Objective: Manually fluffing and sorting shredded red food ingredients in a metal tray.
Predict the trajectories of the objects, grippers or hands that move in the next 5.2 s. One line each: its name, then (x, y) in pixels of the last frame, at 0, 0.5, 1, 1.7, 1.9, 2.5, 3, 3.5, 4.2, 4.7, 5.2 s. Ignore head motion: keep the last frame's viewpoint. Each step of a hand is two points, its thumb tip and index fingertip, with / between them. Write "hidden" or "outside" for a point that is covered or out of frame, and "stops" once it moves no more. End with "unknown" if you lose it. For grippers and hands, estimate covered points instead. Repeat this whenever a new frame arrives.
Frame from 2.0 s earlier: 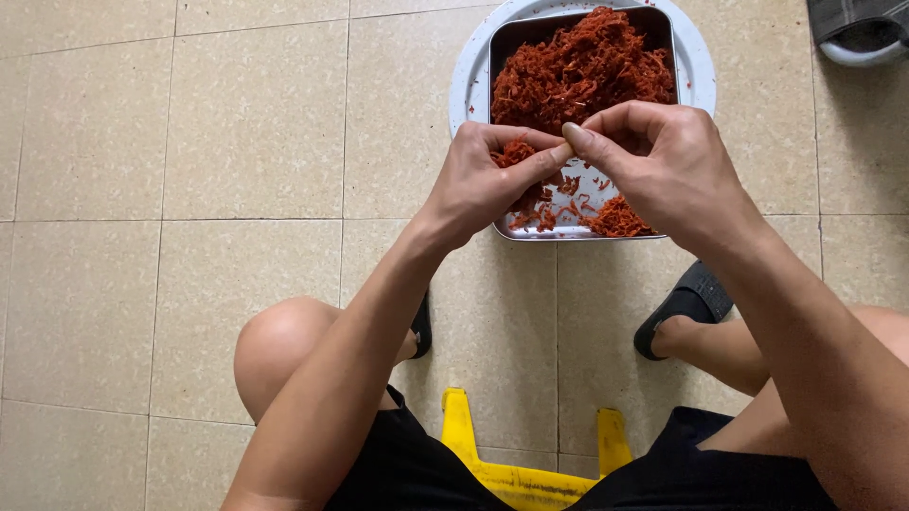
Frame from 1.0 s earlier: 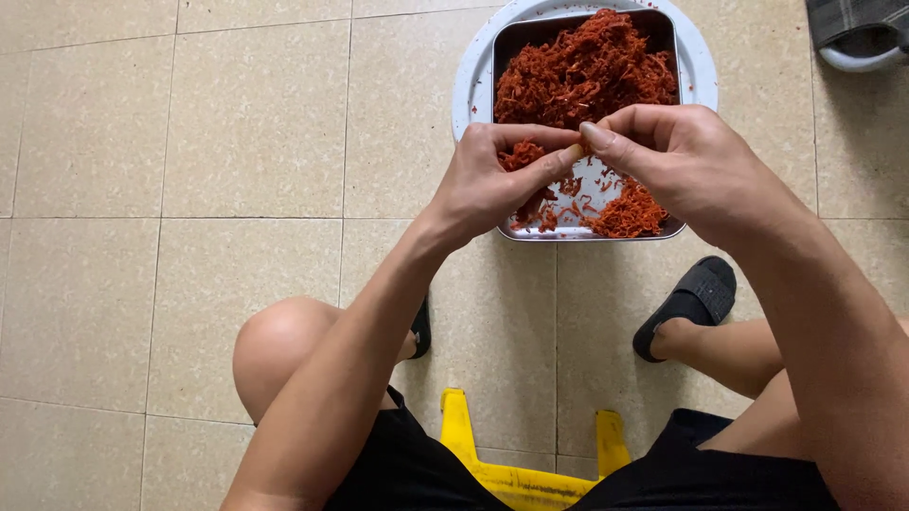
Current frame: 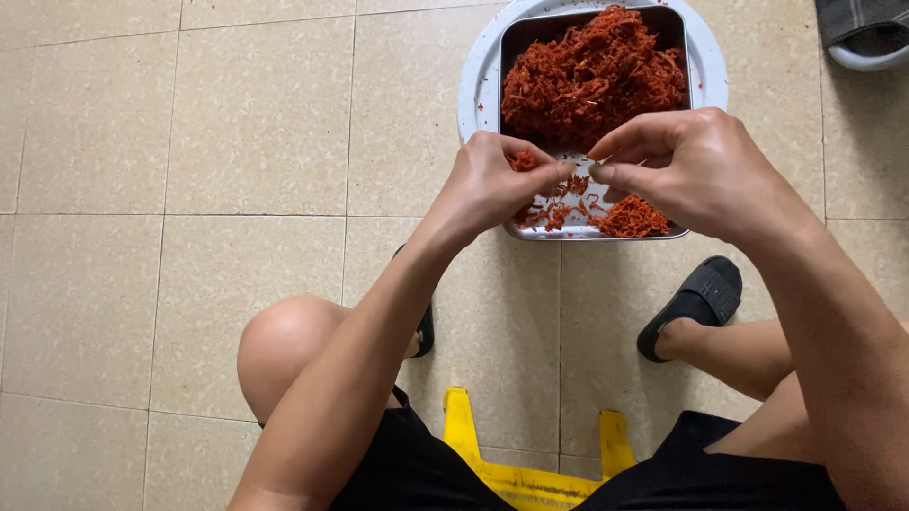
left hand: (572, 182)/(551, 180) (541, 97)/(572, 157) (557, 122)/(576, 153) (562, 156)/(574, 152) (571, 167)/(580, 161) (549, 140)/(566, 135) (572, 161)/(584, 159) (570, 151)/(579, 142) (583, 149)/(596, 147) (576, 141)/(593, 142) (567, 142)/(580, 134)
right hand: (603, 178)/(598, 157) (571, 164)/(571, 151) (597, 127)/(598, 135) (597, 137)/(603, 143) (611, 129)/(609, 141) (612, 119)/(603, 147) (596, 130)/(595, 145) (612, 111)/(603, 124) (631, 101)/(607, 107) (616, 104)/(597, 117) (596, 113)/(593, 112)

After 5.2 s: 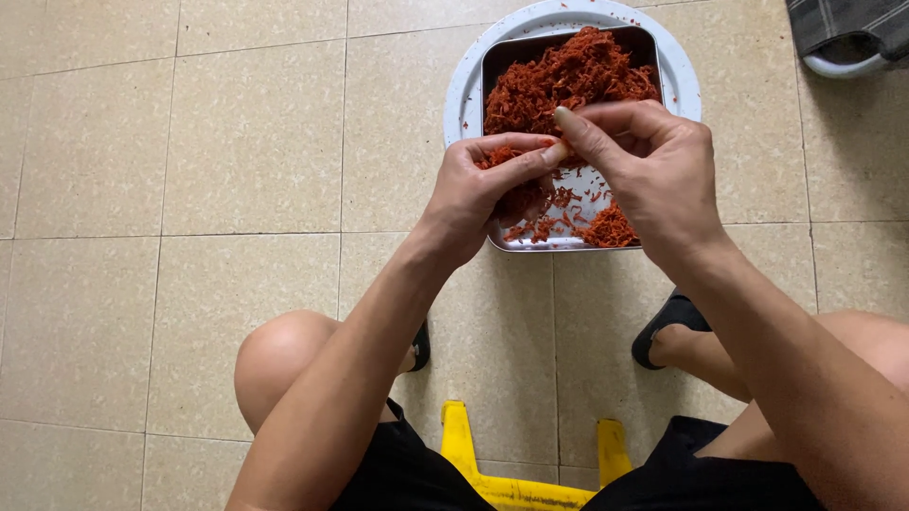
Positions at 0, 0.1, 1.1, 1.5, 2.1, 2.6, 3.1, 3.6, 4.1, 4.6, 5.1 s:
handful of shredded red food: (506, 159) (504, 158) (494, 159) (502, 165) (503, 178) (509, 203) (503, 199) (504, 195) (501, 192) (510, 198) (513, 199)
left hand: (547, 154)/(560, 146) (547, 155)/(560, 148) (537, 155)/(547, 142) (544, 162)/(556, 150) (541, 166)/(549, 171) (541, 194)/(543, 192) (535, 190)/(538, 185) (536, 185)/(541, 185) (537, 177)/(545, 178) (548, 183)/(554, 180) (554, 180)/(559, 184)
right hand: (572, 126)/(571, 124) (586, 115)/(582, 106) (594, 135)/(588, 133) (578, 134)/(573, 138) (566, 152)/(568, 147) (552, 178)/(553, 186) (560, 170)/(559, 176) (546, 172)/(542, 179) (554, 167)/(545, 173) (558, 165)/(556, 180) (564, 168)/(554, 182)

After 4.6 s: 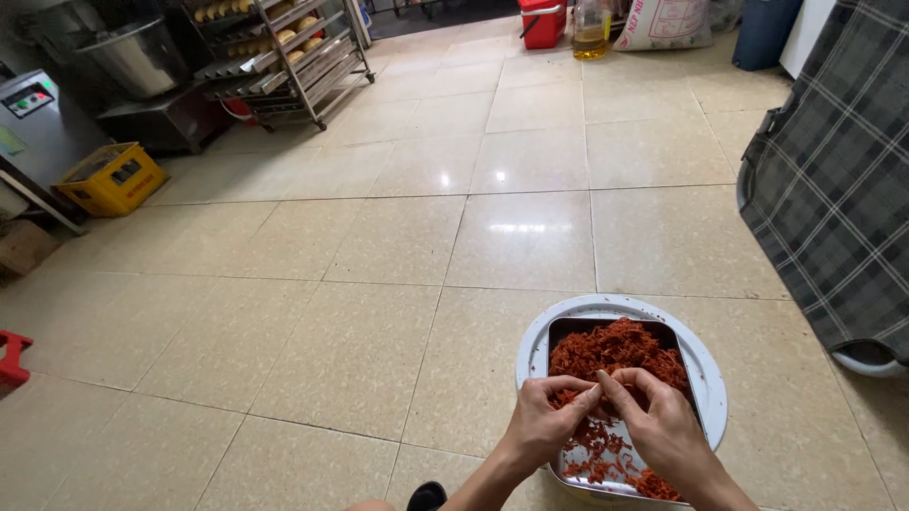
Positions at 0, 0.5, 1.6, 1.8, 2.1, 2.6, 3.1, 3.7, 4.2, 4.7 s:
handful of shredded red food: (565, 399) (568, 400) (555, 376) stops
left hand: (595, 391)/(601, 390) (600, 389)/(605, 393) (584, 369)/(590, 367) (582, 364)/(586, 360) (592, 371)/(600, 368) (577, 365)/(580, 359) (583, 367)/(591, 361) (588, 375)/(600, 373) (585, 375)/(597, 371) (587, 376)/(594, 369)
right hand: (604, 378)/(603, 390) (609, 381)/(601, 391) (618, 360)/(610, 369) (630, 355)/(627, 352) (603, 370)/(599, 370) (632, 358)/(625, 362) (623, 362)/(616, 349) (605, 368)/(602, 367) stops

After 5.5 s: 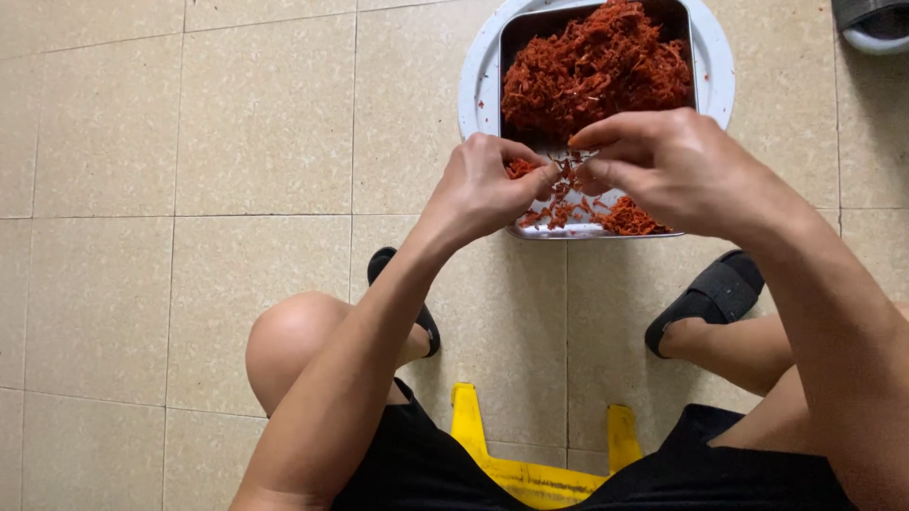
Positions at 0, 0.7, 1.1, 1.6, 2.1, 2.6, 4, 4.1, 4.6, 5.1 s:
handful of shredded red food: (521, 169) (528, 176) (516, 162) (526, 171) (521, 158) (517, 152) (520, 154) (521, 153) (515, 143) (514, 143)
left hand: (548, 171)/(544, 169) (542, 187)/(532, 182) (530, 168)/(526, 168) (571, 188)/(558, 184) (562, 158)/(566, 143) (559, 145)/(564, 133) (567, 152)/(571, 145) (565, 156)/(569, 147) (556, 140)/(568, 130) (559, 146)/(572, 130)
right hand: (594, 166)/(585, 148) (564, 217)/(557, 203) (558, 208)/(555, 194) (585, 153)/(580, 128) (584, 160)/(579, 117) (585, 147)/(583, 120) (579, 139)/(584, 136) (578, 141)/(584, 138) (574, 123)/(571, 135) (588, 117)/(574, 123)

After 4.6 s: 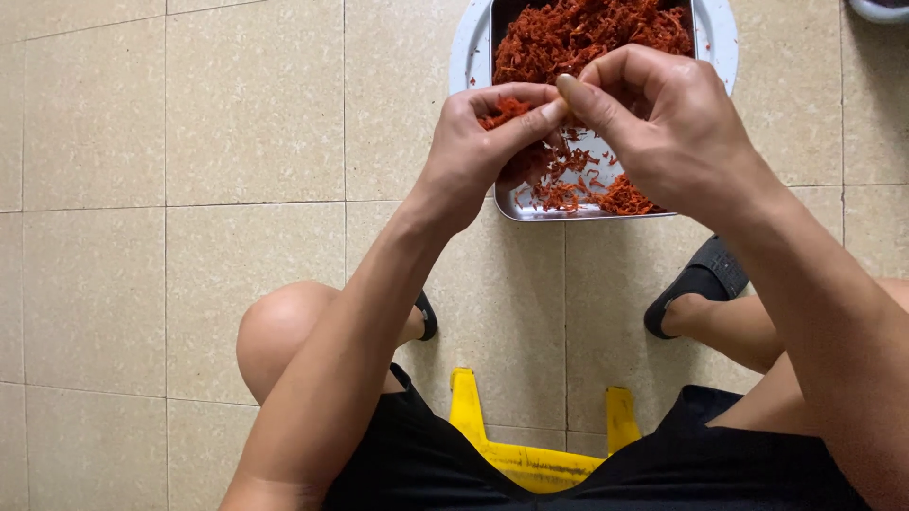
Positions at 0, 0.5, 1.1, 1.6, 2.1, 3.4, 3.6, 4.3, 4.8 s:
handful of shredded red food: (508, 115) (507, 115) (508, 117) (510, 119) (498, 110) (535, 148) (524, 143) (507, 129) (511, 157)
left hand: (552, 111)/(565, 100) (555, 117)/(570, 100) (557, 114)/(567, 98) (559, 118)/(569, 102) (542, 100)/(550, 91) (560, 155)/(563, 139) (548, 153)/(550, 145) (546, 119)/(540, 133) (519, 69)/(549, 133)
right hand: (572, 91)/(568, 105) (587, 83)/(572, 91) (588, 90)/(582, 87) (584, 97)/(584, 96) (580, 87)/(572, 106) (586, 147)/(580, 135) (595, 139)/(590, 125) (592, 166)/(571, 152) (575, 173)/(552, 165)

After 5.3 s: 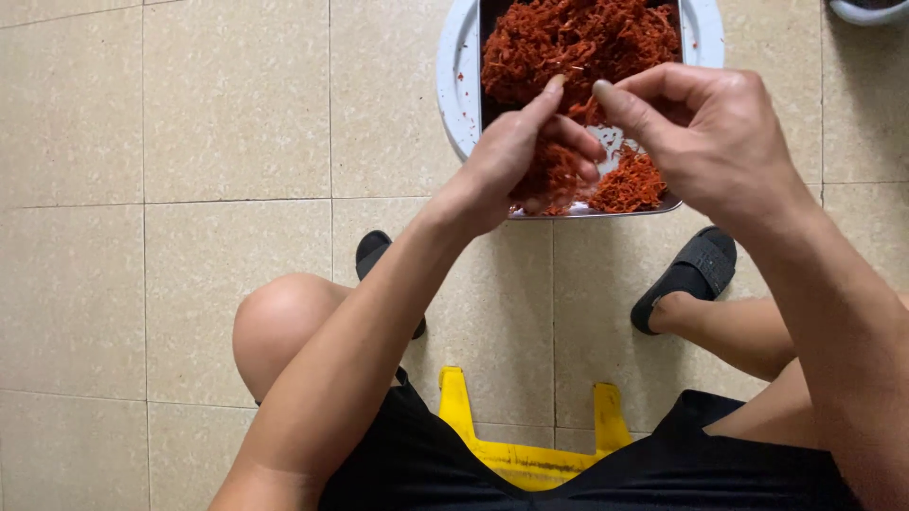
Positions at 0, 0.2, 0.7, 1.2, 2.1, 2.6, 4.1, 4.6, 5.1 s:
handful of shredded red food: (548, 168) (543, 151) (537, 130) (512, 117) (505, 113) (526, 135) (519, 129) stops
left hand: (554, 79)/(590, 151) (558, 78)/(594, 112) (585, 121)/(597, 101) (554, 93)/(563, 77) (542, 88)/(556, 82) (578, 125)/(587, 115) (569, 115)/(580, 107) (572, 118)/(582, 108) (568, 114)/(575, 101)
right hand: (603, 103)/(601, 108) (609, 110)/(615, 112) (609, 99)/(609, 114) (641, 76)/(626, 85) (641, 67)/(633, 89) (607, 85)/(606, 108) (589, 106)/(593, 100) (588, 101)/(590, 108) (602, 90)/(594, 104)

